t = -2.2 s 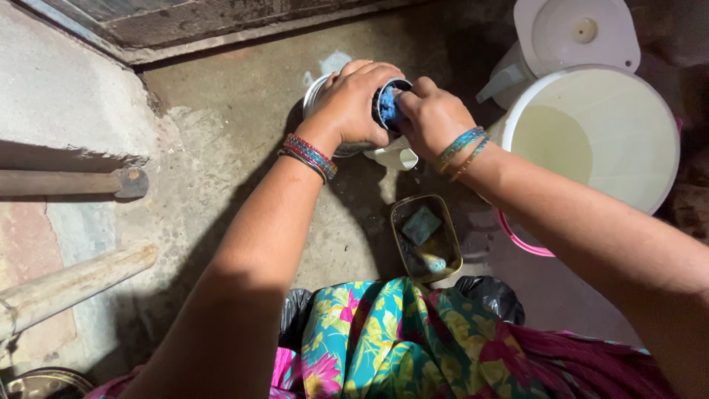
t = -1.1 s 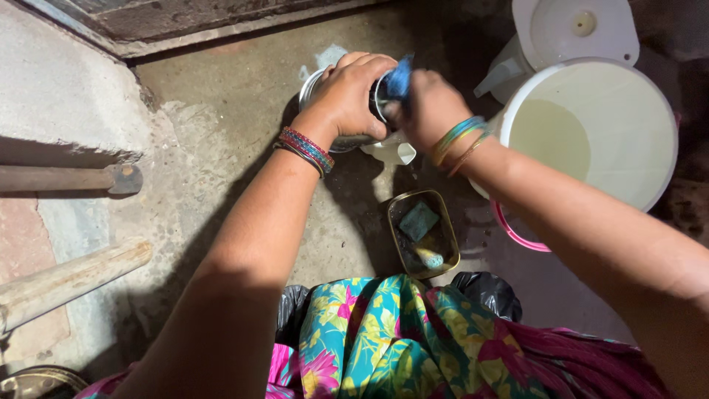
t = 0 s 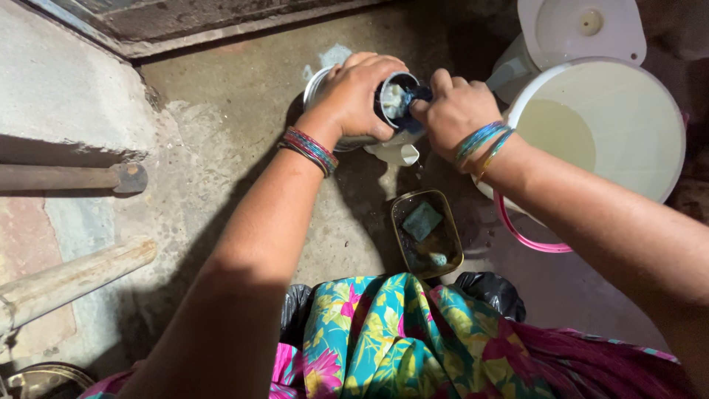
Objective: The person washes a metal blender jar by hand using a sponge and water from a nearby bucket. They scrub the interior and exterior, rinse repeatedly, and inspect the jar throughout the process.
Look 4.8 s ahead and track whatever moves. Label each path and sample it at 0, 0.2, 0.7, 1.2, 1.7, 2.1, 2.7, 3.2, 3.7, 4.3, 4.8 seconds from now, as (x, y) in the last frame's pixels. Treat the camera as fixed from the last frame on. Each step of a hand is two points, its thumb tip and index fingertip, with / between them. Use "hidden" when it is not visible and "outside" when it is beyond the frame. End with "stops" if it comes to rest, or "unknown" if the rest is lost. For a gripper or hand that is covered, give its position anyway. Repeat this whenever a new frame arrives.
steel blender jar: (363, 106) (364, 106) (365, 107) (361, 107) (362, 108) (373, 104) (371, 87) (395, 71) (402, 66) (374, 71) (364, 91)
blue scrubbing sponge: (410, 100) (396, 125) (434, 72) (409, 94) (419, 87) (405, 110) (446, 33) hidden hidden (421, 24) (348, 106)
left hand: (386, 133)/(400, 73) (388, 132)/(397, 73) (383, 134)/(398, 71) (381, 135)/(399, 75) (385, 137)/(402, 77) (387, 131)/(386, 44) (331, 28)/(325, 67) outside/(325, 30) outside/(353, 5) (333, 87)/(340, 54) (329, 96)/(334, 49)
right hand: (426, 121)/(420, 111) (409, 152)/(402, 134) (451, 94)/(439, 55) (428, 111)/(417, 81) (432, 120)/(411, 105) (396, 118)/(405, 108) (436, 42)/(430, 48) outside outside outside/(412, 17) (355, 120)/(338, 97)

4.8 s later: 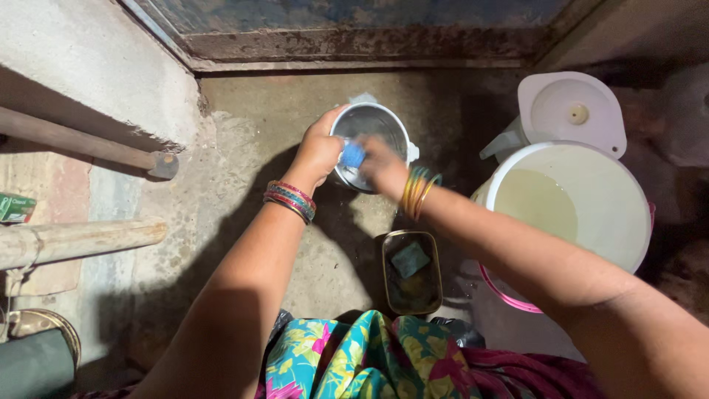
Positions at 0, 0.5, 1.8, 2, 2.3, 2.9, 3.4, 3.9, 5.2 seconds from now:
steel blender jar: (370, 144) (370, 174) (375, 166) (375, 167) (376, 165) (377, 166) stops
blue scrubbing sponge: (352, 154) hidden (347, 175) (347, 174) (349, 180) (353, 186) (357, 170) (360, 170) (358, 192)
left hand: (339, 142)/(351, 106) (355, 141)/(377, 130) (359, 135)/(380, 126) stops
right hand: (356, 166)/(346, 145) (341, 235)/(328, 182) (357, 175)/(357, 172) (355, 179)/(355, 180) (365, 186)/(351, 175) (373, 189)/(360, 182) (366, 173)/(358, 159) (369, 175)/(366, 152) (361, 195)/(364, 189)

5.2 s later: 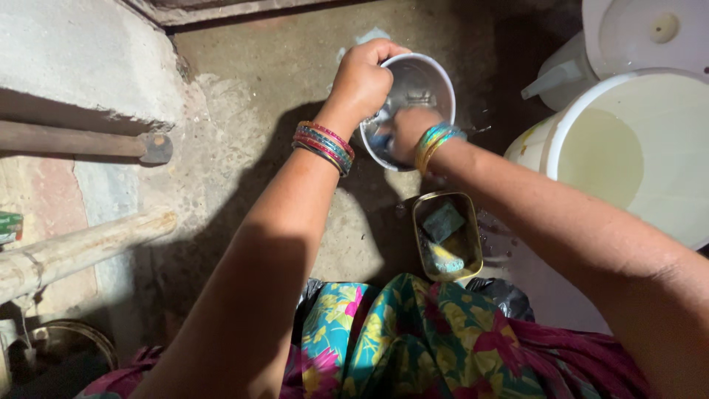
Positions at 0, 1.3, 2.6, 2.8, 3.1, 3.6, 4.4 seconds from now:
steel blender jar: (407, 111) (378, 124) (400, 138) (411, 145) (411, 149) (403, 131) (402, 132)
blue scrubbing sponge: (380, 141) hidden hidden (384, 155) (375, 150) (376, 170) (403, 151)
left hand: (382, 76)/(406, 61) (348, 95)/(368, 73) (382, 98)/(390, 84) (404, 105)/(419, 93) (403, 121)/(426, 105) (386, 99)/(405, 79) (388, 102)/(406, 85)
right hand: (385, 144)/(386, 137) (381, 172)/(351, 161) (387, 206)/(355, 161) (386, 179)/(379, 170) (373, 170)/(370, 157) (383, 178)/(370, 163) (410, 151)/(407, 143)

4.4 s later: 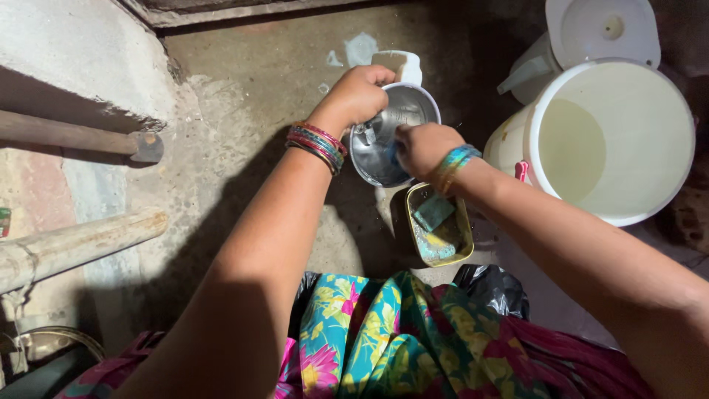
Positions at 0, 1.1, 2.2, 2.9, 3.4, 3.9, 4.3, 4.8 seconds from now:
steel blender jar: (394, 133) (400, 140) (398, 135) (393, 129) (393, 112) (396, 88) (375, 99) (371, 102)
blue scrubbing sponge: (395, 152) hidden (380, 170) hidden hidden hidden hidden hidden
rectangular soap tray with scrub pads: (439, 224) (439, 224) (439, 224) (439, 224) (438, 224) (540, 173) outside hidden
left hand: (381, 103)/(398, 87) (389, 106)/(404, 91) (384, 103)/(399, 88) (375, 98)/(390, 80) (364, 86)/(382, 70) (361, 76)/(368, 57) (342, 98)/(343, 81) (332, 70)/(352, 75)
right hand: (403, 151)/(399, 144) (375, 159)/(375, 157) (393, 169)/(380, 168) (424, 220)/(421, 216) (407, 228)/(456, 180) (500, 202)/(545, 75) outside (691, 42)/(702, 39)

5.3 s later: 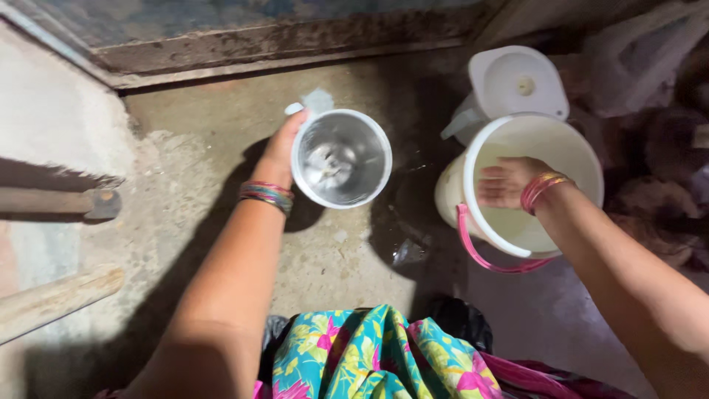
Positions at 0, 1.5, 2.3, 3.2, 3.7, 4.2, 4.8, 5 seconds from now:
steel blender jar: (340, 158) (399, 151) (393, 162) (389, 160) (389, 166) (380, 161) (369, 163) (367, 180)
left hand: (304, 109)/(323, 117) (362, 99)/(379, 112) (371, 98)/(384, 111) (368, 105)/(380, 111) (368, 113)/(381, 122) (350, 116)/(363, 124) (356, 143)/(359, 138) (360, 157)/(361, 153)
right hand: (500, 162)/(485, 176) (370, 127)/(362, 133) (367, 167)/(369, 158) (354, 160)/(355, 159) (347, 161)/(347, 157) (342, 148)/(337, 140) (329, 175)/(334, 176) (364, 182)/(372, 172)

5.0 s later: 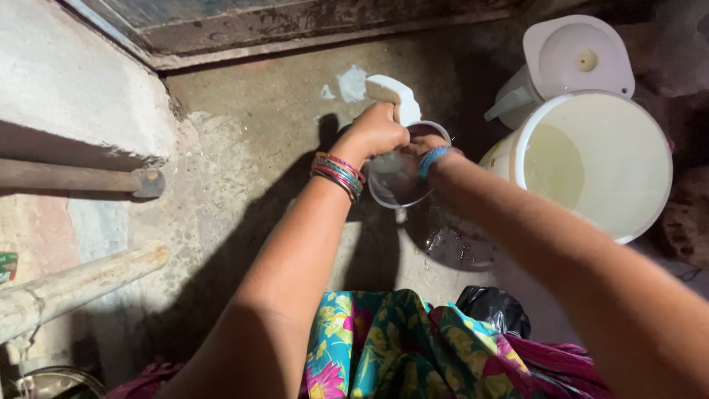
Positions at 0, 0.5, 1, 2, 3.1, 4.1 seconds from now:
left hand: (399, 140)/(399, 136) (391, 133)/(394, 128) (381, 116)/(391, 98) (388, 138)/(407, 127) (391, 131)/(404, 115) (393, 126)/(404, 111)
right hand: (399, 166)/(406, 156) (390, 164)/(395, 153) (392, 168)/(396, 162) (361, 176)/(360, 172) (374, 143)/(375, 146) (380, 131)/(370, 136)

